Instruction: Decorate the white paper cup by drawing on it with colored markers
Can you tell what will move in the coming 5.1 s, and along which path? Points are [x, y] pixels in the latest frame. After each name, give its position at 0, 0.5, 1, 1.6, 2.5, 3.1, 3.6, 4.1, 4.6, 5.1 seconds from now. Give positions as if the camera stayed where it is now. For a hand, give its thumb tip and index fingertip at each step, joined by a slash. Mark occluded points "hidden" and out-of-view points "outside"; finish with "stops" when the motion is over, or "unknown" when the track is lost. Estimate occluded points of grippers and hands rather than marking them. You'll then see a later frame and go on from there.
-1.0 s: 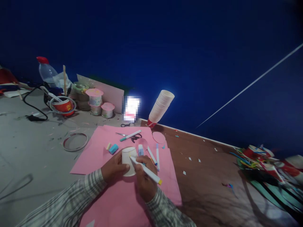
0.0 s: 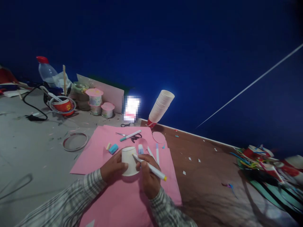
white marker with yellow end: [150, 167] [146, 171] [151, 165] [150, 166] [152, 168] [151, 167] [150, 166] [151, 165] [154, 162] [153, 165]
right hand: [144, 161]/[139, 157] [139, 165]/[135, 160] [143, 160]/[140, 156] [142, 161]/[139, 156] [146, 160]/[144, 151] [143, 161]/[141, 156] [143, 160]/[140, 156] [144, 161]/[141, 156] [147, 157]/[143, 154] [147, 160]/[142, 157]

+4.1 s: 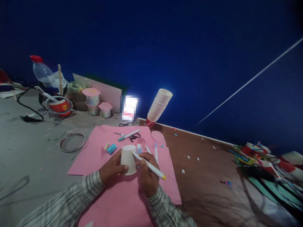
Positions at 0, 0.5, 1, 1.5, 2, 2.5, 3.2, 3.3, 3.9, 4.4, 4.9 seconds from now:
white marker with yellow end: [149, 165] [152, 162] [151, 165] [144, 169] [151, 165] [146, 168] [150, 164] [149, 165] [153, 165] [146, 172] [143, 170]
left hand: [130, 168]/[133, 151] [127, 168]/[132, 150] [125, 164]/[130, 150] [126, 165]/[130, 148] [125, 165]/[130, 150] [126, 166]/[131, 150] [126, 167]/[131, 152] [126, 168]/[131, 152] [124, 161]/[130, 148] [129, 166]/[130, 152] [132, 168]/[131, 150]
right hand: [142, 160]/[139, 156] [145, 157]/[141, 154] [145, 160]/[140, 157] [137, 164]/[134, 160] [144, 160]/[139, 157] [139, 163]/[136, 158] [143, 159]/[138, 159] [142, 160]/[138, 160] [147, 158]/[144, 149] [138, 165]/[134, 157] [136, 164]/[134, 157]

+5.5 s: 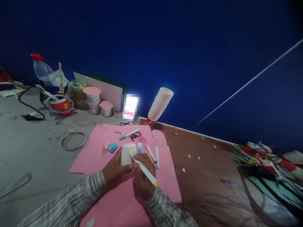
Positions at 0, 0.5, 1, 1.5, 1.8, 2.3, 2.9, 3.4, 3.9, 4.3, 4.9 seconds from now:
white marker with yellow end: [144, 169] [150, 166] [151, 164] [148, 166] [147, 167] [149, 166] [152, 160] [151, 165] [145, 170] [150, 164] [152, 161]
left hand: [133, 166]/[132, 149] [133, 165]/[132, 148] [132, 166]/[134, 152] [131, 165]/[133, 149] [131, 166]/[133, 149] [131, 166]/[133, 150] [130, 166]/[133, 149] [127, 163]/[131, 149] [129, 164]/[131, 149] [127, 164]/[131, 149] [126, 165]/[132, 149]
right hand: [136, 164]/[133, 158] [144, 160]/[139, 154] [144, 159]/[140, 155] [141, 161]/[137, 155] [140, 161]/[137, 155] [141, 161]/[137, 157] [145, 155]/[142, 151] [143, 160]/[139, 156] [137, 165]/[133, 161] [143, 159]/[138, 156] [145, 156]/[142, 153]

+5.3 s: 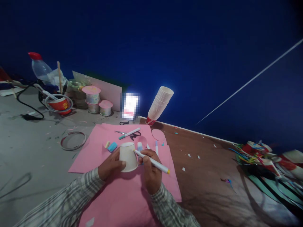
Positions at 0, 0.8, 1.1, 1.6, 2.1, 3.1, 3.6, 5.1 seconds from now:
white marker with yellow end: [152, 161] [151, 161] [152, 160] [152, 162] [152, 162] [148, 164] [146, 166] [145, 166]
left hand: [127, 164]/[132, 148] [127, 164]/[131, 148] [127, 165]/[131, 149] [126, 164]/[131, 148] [124, 156]/[130, 145] [128, 161]/[132, 148] [127, 161]/[131, 148] [125, 158]/[129, 147]
right hand: [145, 157]/[141, 153] [144, 156]/[139, 153] [145, 156]/[141, 152] [145, 156]/[141, 153] [146, 156]/[143, 148] [141, 160]/[138, 154] [139, 160]/[135, 155] [138, 162]/[133, 159]

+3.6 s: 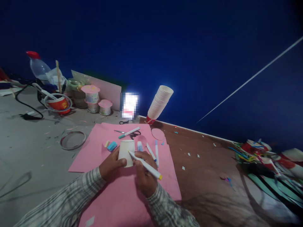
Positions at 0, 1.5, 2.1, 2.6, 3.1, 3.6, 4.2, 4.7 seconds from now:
white paper cup: [126, 153] [126, 151] [126, 152] [126, 153] [126, 152] [124, 152] [123, 149] [123, 147]
white marker with yellow end: [145, 165] [145, 166] [148, 162] [145, 161] [151, 158] [150, 156] [155, 155] [156, 156]
left hand: [127, 161]/[130, 148] [124, 157]/[129, 147] [124, 157]/[130, 145] [125, 159]/[131, 147] [121, 156]/[131, 147] [118, 155]/[131, 147] [115, 151]/[126, 143] [115, 148]/[125, 140]
right hand: [138, 160]/[135, 155] [137, 161]/[132, 159] [140, 158]/[136, 155] [139, 158]/[135, 154] [144, 153]/[140, 150] [144, 152]/[141, 150] [151, 150]/[145, 150] [153, 151]/[146, 148]

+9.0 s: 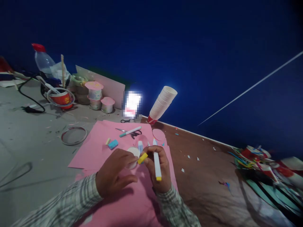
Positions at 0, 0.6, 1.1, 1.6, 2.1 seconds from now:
white marker with yellow end: [157, 162] [160, 168] [158, 164] [155, 165] [154, 170]
yellow marker cap: [143, 158] [129, 154] [128, 154] [132, 162] [130, 171]
left hand: [137, 179]/[139, 160] [127, 156]/[130, 152] [126, 155]/[129, 150] [127, 166]/[135, 159] [126, 180]/[136, 166]
right hand: [144, 159]/[149, 152] [151, 161]/[149, 149] [157, 157]/[146, 156] [150, 158]/[139, 160] [150, 162]/[136, 166]

